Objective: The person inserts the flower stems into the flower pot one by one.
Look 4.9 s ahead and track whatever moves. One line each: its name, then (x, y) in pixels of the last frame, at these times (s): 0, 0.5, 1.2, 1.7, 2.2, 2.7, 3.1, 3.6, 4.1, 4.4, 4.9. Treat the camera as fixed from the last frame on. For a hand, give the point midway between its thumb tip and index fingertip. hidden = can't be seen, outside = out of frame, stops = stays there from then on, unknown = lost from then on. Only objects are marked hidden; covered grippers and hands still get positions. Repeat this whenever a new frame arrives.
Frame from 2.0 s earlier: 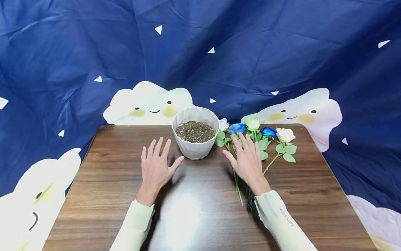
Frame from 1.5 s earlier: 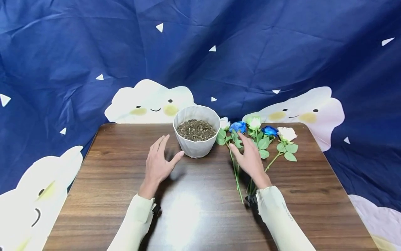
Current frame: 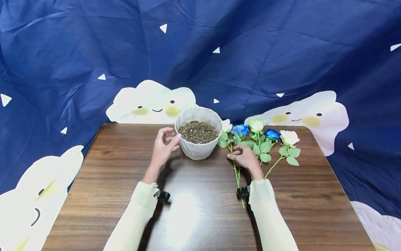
white rose: (229, 144) (228, 143) (232, 138) (235, 134) (236, 132) (241, 125) (246, 118) (254, 108) (258, 103) (258, 103) (260, 100)
right hand: (235, 152) (234, 153) (235, 147) (236, 141) (237, 138) (239, 134) (242, 127) (249, 116) (252, 110) stops

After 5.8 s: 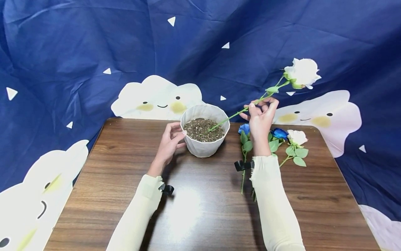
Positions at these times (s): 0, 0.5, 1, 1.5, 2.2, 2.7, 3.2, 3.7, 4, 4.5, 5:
white rose: (273, 91) (266, 89) (257, 88) (245, 86) (238, 85) (228, 83) (220, 82) (215, 85) (210, 86) (213, 84) (212, 82)
right hand: (261, 101) (256, 100) (248, 100) (236, 99) (230, 101) (223, 104) (217, 104) (214, 106) (214, 109) (213, 108) (217, 105)

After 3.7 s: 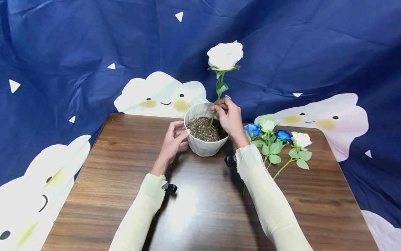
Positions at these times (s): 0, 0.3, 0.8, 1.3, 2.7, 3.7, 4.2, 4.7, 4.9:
blue rose: (253, 137) (253, 137) (253, 137) (253, 137) (253, 137) (253, 137) (250, 148) (254, 147) (256, 143)
right hand: (219, 105) (219, 108) (218, 107) (222, 104) (262, 123) (259, 147) (252, 154) (255, 151) (256, 148)

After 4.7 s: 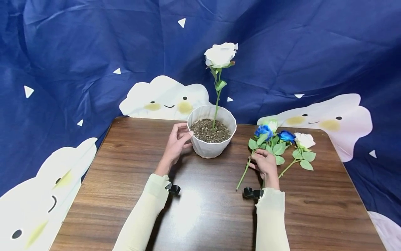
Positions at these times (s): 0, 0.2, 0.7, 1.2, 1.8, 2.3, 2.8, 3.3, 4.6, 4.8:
blue rose: (256, 147) (258, 144) (267, 135) (271, 129) (277, 123) (279, 112) (281, 102) (275, 96) (250, 92) (244, 92)
right hand: (258, 153) (259, 150) (263, 140) (266, 133) (269, 127) (271, 119) (270, 111) (265, 106) (245, 104) (242, 105)

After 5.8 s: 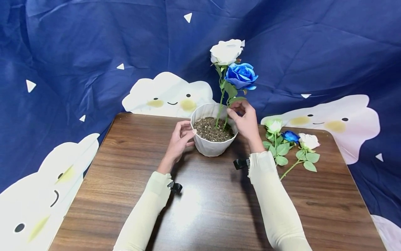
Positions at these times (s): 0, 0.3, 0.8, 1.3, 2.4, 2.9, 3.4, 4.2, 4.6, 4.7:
blue rose: (234, 93) (233, 95) (231, 98) (224, 102) (228, 101) stops
right hand: (235, 107) (235, 108) (232, 111) (229, 111) (249, 114) (272, 123) (282, 131) (280, 140) stops

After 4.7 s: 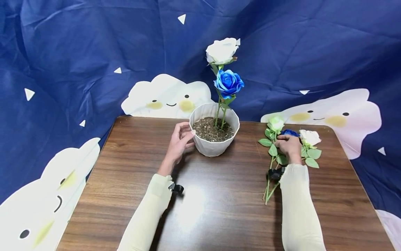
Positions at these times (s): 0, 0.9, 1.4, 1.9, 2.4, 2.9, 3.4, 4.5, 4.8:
pale green rose: (276, 140) (274, 134) (277, 130) (283, 124) (286, 118) (287, 114) (284, 108) (278, 94) (275, 93)
dark blue rose: (289, 134) (278, 151) (275, 152) (272, 146) stops
right hand: (280, 140) (280, 132) (285, 127) (289, 120) (294, 115) (296, 108) (296, 100) (291, 86) (288, 86)

